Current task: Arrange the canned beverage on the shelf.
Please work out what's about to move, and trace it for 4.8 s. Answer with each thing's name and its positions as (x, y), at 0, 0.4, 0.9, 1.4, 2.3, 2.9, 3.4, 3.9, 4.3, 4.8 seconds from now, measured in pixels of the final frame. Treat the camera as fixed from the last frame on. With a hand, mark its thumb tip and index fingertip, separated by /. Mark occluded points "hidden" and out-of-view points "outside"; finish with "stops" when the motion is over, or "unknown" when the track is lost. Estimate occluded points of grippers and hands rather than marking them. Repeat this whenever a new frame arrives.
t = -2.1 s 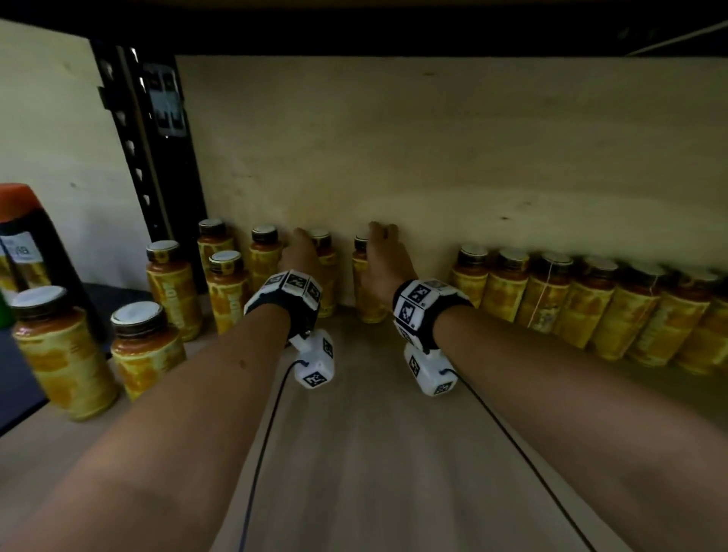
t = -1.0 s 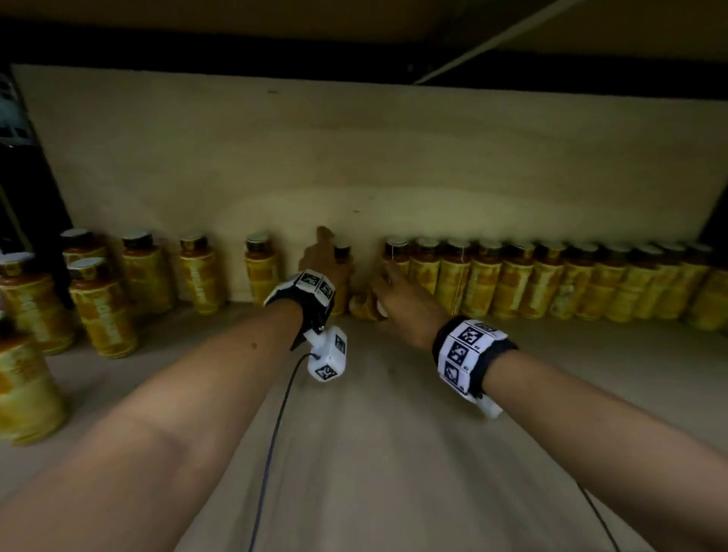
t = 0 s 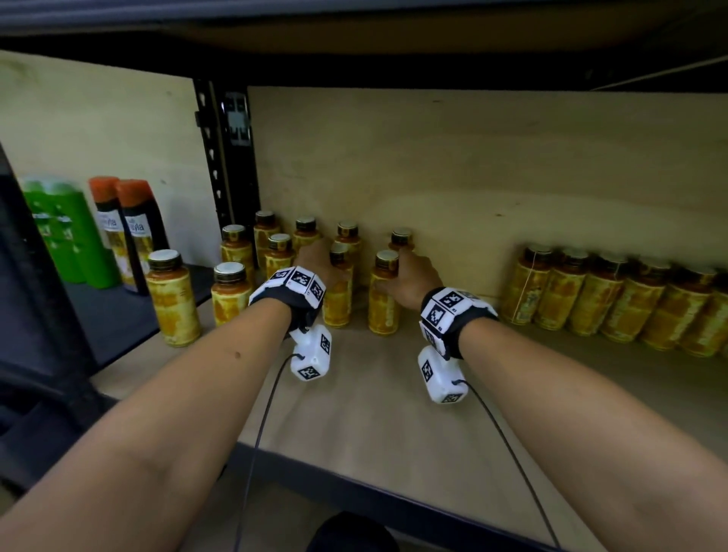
yellow bottle-shaped can: (384, 294) (384, 293) (384, 295) (385, 295) (387, 275) stops
yellow bottle-shaped can: (527, 285) (527, 285) (527, 285) (527, 285) (525, 306) (333, 334) (310, 333) (303, 332) (293, 331) (291, 332)
yellow bottle-shaped can: (561, 290) (561, 290) (561, 290) (561, 290) (565, 304) (375, 340) (359, 341) (372, 346) stops
left hand: (347, 271)/(334, 256) (338, 274)/(318, 248) (338, 274)/(317, 251) (363, 240)/(344, 205) (547, 284)/(531, 282) (348, 305)/(337, 287) (320, 299)/(304, 284) (315, 299)/(296, 281) (303, 300)/(287, 286) (303, 300)/(283, 290)
right hand: (371, 284)/(389, 263) (366, 286)/(388, 265) (372, 284)/(395, 268) (368, 291)/(392, 268) (561, 302)/(571, 277) (352, 331)/(369, 302) (339, 329)/(370, 288) (354, 334)/(380, 299) (346, 337)/(375, 302) (344, 337)/(373, 302)

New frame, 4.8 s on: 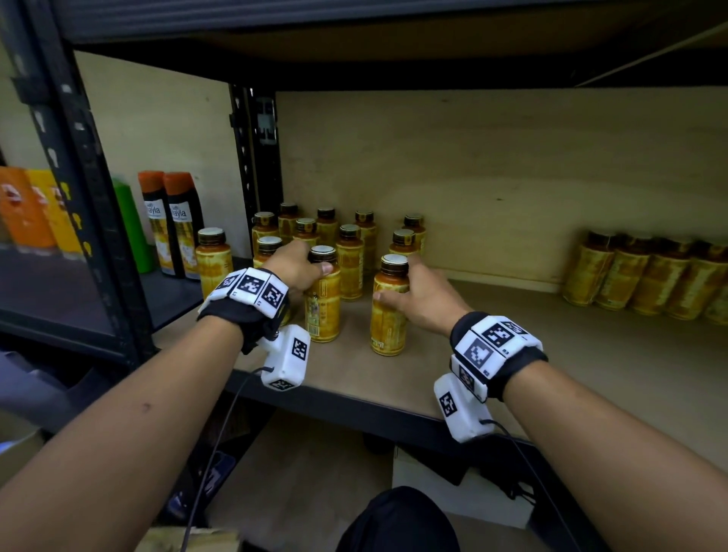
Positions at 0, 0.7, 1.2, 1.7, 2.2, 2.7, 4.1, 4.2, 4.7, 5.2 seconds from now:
yellow bottle-shaped can: (403, 245) (403, 245) (403, 245) (403, 245) (394, 252) (401, 260) stops
yellow bottle-shaped can: (390, 305) (387, 304) (390, 304) (390, 304) (390, 304) (381, 304) (377, 286) stops
yellow bottle-shaped can: (588, 267) (588, 267) (588, 267) (588, 267) (588, 267) (588, 267) (588, 267) (588, 267) (588, 269) (472, 255)
yellow bottle-shaped can: (622, 272) (622, 272) (622, 272) (622, 272) (622, 272) (622, 272) (622, 272) (622, 272) (623, 271) (559, 266)
left hand: (334, 264)/(315, 259) (331, 262)/(306, 261) (333, 261)/(313, 260) (330, 261)/(312, 256) (330, 261)/(312, 257) (331, 262)/(310, 257) (563, 311)/(573, 308) (584, 298)/(594, 293) (620, 259)/(591, 243) (483, 248)/(466, 235)
right hand: (372, 293)/(394, 267) (369, 294)/(389, 266) (416, 281)/(428, 247) (391, 269)/(403, 255) (411, 283)/(420, 266) (360, 326)/(383, 303) (595, 323)/(599, 309) (628, 306)/(632, 297) (639, 247)/(647, 239) (559, 244)/(570, 250)

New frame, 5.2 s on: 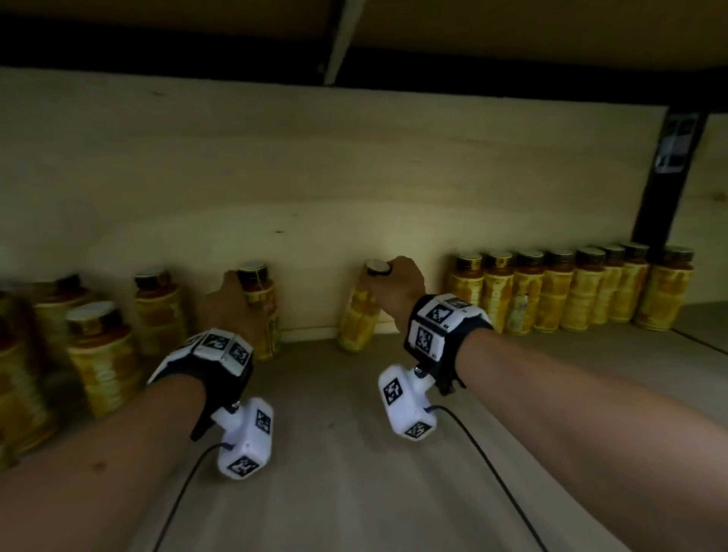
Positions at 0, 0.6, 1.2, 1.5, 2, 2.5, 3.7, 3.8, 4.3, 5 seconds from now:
yellow bottle-shaped can: (259, 311) (247, 299) (243, 293) stops
yellow bottle-shaped can: (363, 307) (309, 307) (306, 309) (308, 287) stops
yellow bottle-shaped can: (466, 281) (466, 281) (466, 281) (466, 281) (466, 281) (424, 324) (226, 369) (224, 368) (218, 368) (221, 360)
yellow bottle-shaped can: (496, 291) (496, 291) (496, 291) (496, 291) (488, 295) (467, 328) (301, 359) (300, 359) stops
left hand: (267, 301)/(243, 286) (254, 302)/(229, 283) (255, 312)/(211, 285) (301, 311)/(298, 290) (465, 275)/(439, 251) (426, 305)/(415, 289) (228, 322)/(208, 307) (227, 326)/(205, 325) (230, 327)/(206, 329) (299, 331)/(296, 317)
right hand: (354, 282)/(370, 286) (293, 279)/(321, 271) (274, 283)/(316, 279) (384, 272)/(408, 258) (496, 269)/(503, 246) (447, 311)/(458, 306) (275, 330)/(306, 312) (274, 329)/(308, 306) (258, 330)/(302, 312) (359, 329)/(402, 295)

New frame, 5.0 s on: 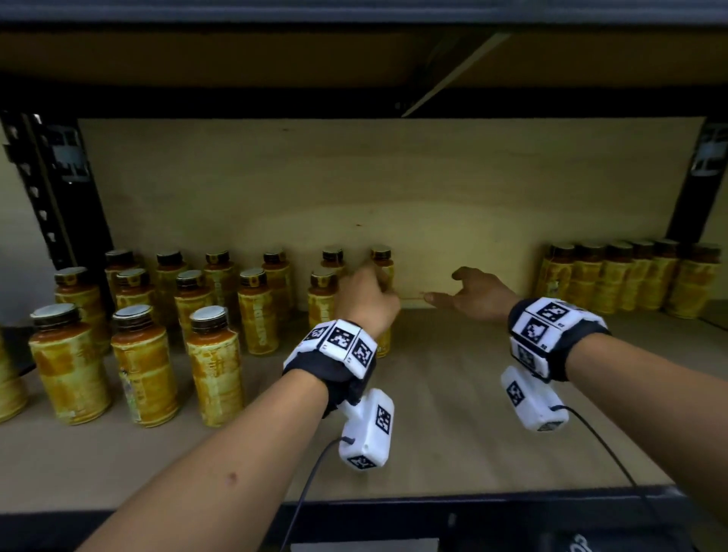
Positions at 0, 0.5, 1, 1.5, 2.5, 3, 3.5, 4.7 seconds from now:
yellow bottle-shaped can: (383, 336) (383, 336) (383, 336) (383, 336) (383, 336) (383, 336) (388, 295) (385, 289)
yellow bottle-shaped can: (554, 273) (554, 273) (558, 282) (504, 326) (295, 371) (294, 372) (296, 369) (310, 371)
yellow bottle-shaped can: (582, 277) (582, 277) (580, 285) (542, 329) (385, 370) (387, 373) (387, 373) (398, 377)
left hand: (386, 288)/(383, 280) (542, 289)/(534, 277) (577, 281)/(558, 269) (520, 312)/(508, 298) (318, 332)/(304, 323) (317, 333)/(304, 321) (312, 332)/(303, 322) (331, 376)/(307, 316)
right hand: (424, 291)/(454, 272) (577, 262)/(593, 239) (577, 275)/(593, 255) (519, 317)/(530, 295) (362, 337)/(382, 325) (379, 279)/(400, 273) (377, 297)/(394, 284) (385, 386)/(405, 349)

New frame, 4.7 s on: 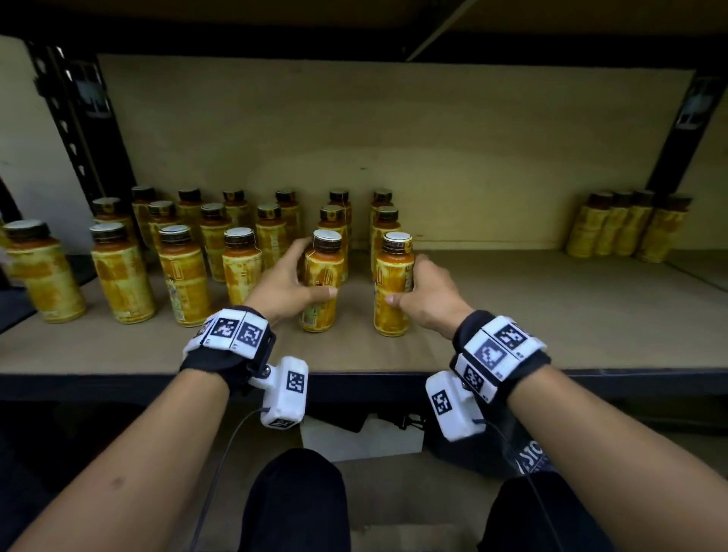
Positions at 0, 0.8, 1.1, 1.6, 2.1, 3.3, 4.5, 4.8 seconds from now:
yellow bottle-shaped can: (394, 285) (393, 279) (390, 266) stops
yellow bottle-shaped can: (587, 225) (587, 225) (587, 225) (587, 225) (592, 224) (426, 212) (427, 220) (427, 220)
yellow bottle-shaped can: (611, 224) (611, 224) (611, 224) (611, 224) (612, 225) (468, 223) (484, 212) (484, 212)
left hand: (339, 284)/(319, 238) (335, 281)/(305, 240) (382, 183)/(371, 179) (573, 206)/(573, 206) (622, 204)/(610, 210) (439, 205)/(418, 197) (556, 171)/(546, 157) (624, 207)/(607, 197)
right hand: (383, 295)/(400, 270) (386, 293)/(408, 270) (453, 241)/(465, 223) (649, 228)/(649, 224) (619, 199)/(627, 183) (466, 202)/(476, 203) (567, 181)/(585, 185) (663, 202)/(706, 197)

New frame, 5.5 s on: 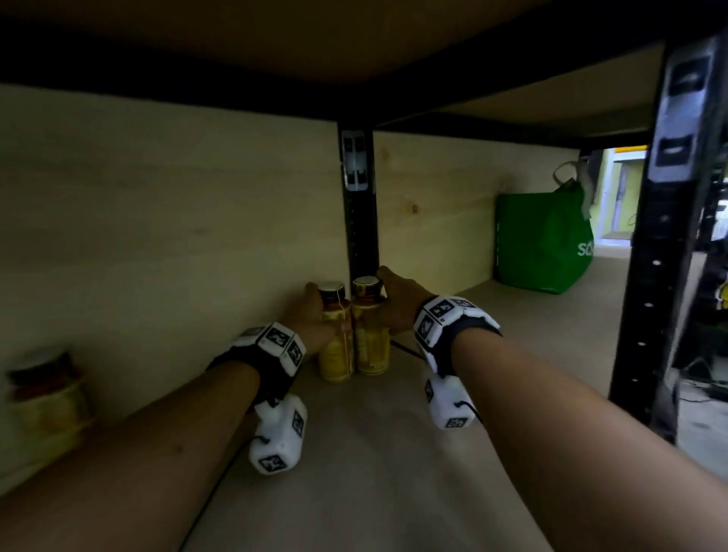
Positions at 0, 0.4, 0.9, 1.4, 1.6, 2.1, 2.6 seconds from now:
yellow bottle-shaped can: (333, 331) (190, 464) hidden hidden hidden hidden outside
yellow bottle-shaped can: (370, 326) (261, 434) outside outside outside outside outside
left hand: (349, 323)/(322, 291) (265, 409)/(244, 382) outside outside outside outside outside
right hand: (354, 313)/(373, 273) (276, 393)/(308, 325) outside/(130, 424) outside outside/(101, 432) outside/(87, 426) outside/(79, 446)

